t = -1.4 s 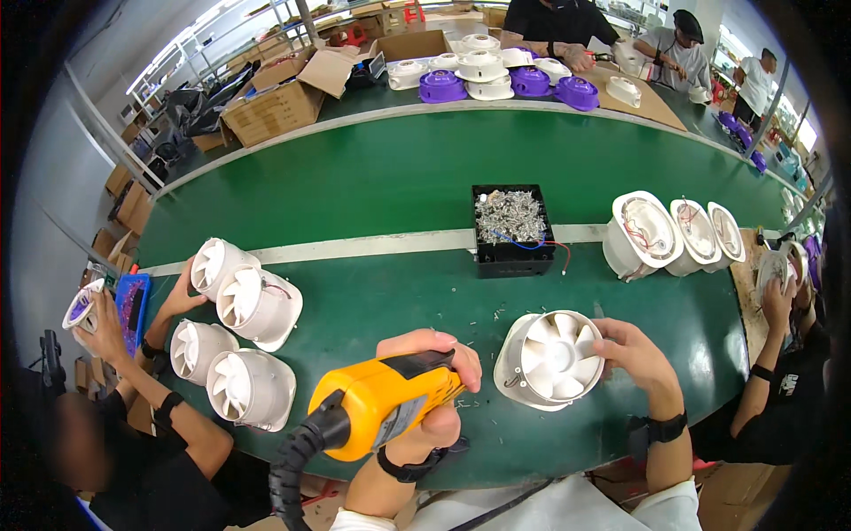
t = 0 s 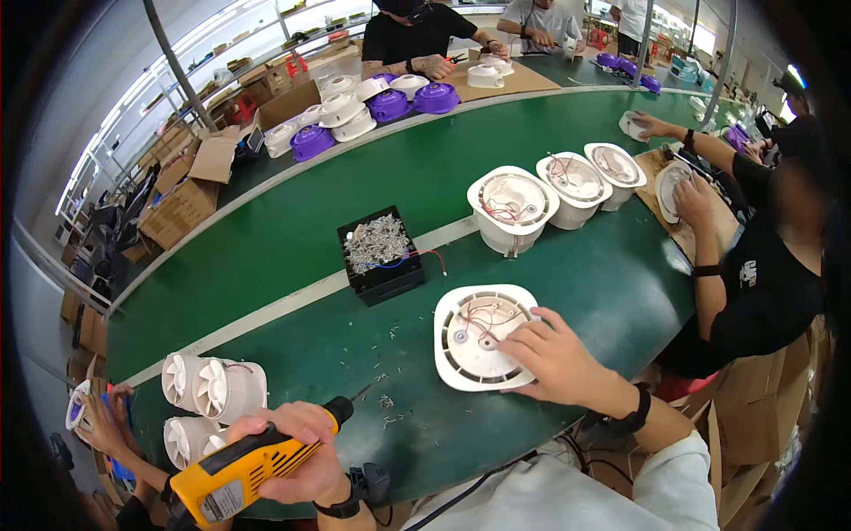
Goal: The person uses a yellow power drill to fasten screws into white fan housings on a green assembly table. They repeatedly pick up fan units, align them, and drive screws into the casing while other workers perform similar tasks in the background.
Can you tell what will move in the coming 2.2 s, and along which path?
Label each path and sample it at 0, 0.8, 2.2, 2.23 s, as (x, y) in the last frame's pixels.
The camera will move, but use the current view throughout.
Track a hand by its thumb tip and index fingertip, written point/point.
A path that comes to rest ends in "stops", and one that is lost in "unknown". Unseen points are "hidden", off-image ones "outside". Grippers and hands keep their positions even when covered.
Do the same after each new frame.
yellow power drill: (253, 467) (261, 465) outside outside
white fan housing: (484, 337) (632, 251) stops
white fan housing: (230, 390) (230, 390) (249, 391) (254, 390)
left hand: (259, 494)/(253, 416) (265, 498)/(257, 424) outside outside
right hand: (516, 390)/(501, 349) (609, 322)/(635, 281) (260, 399)/(249, 395) (265, 399)/(254, 396)

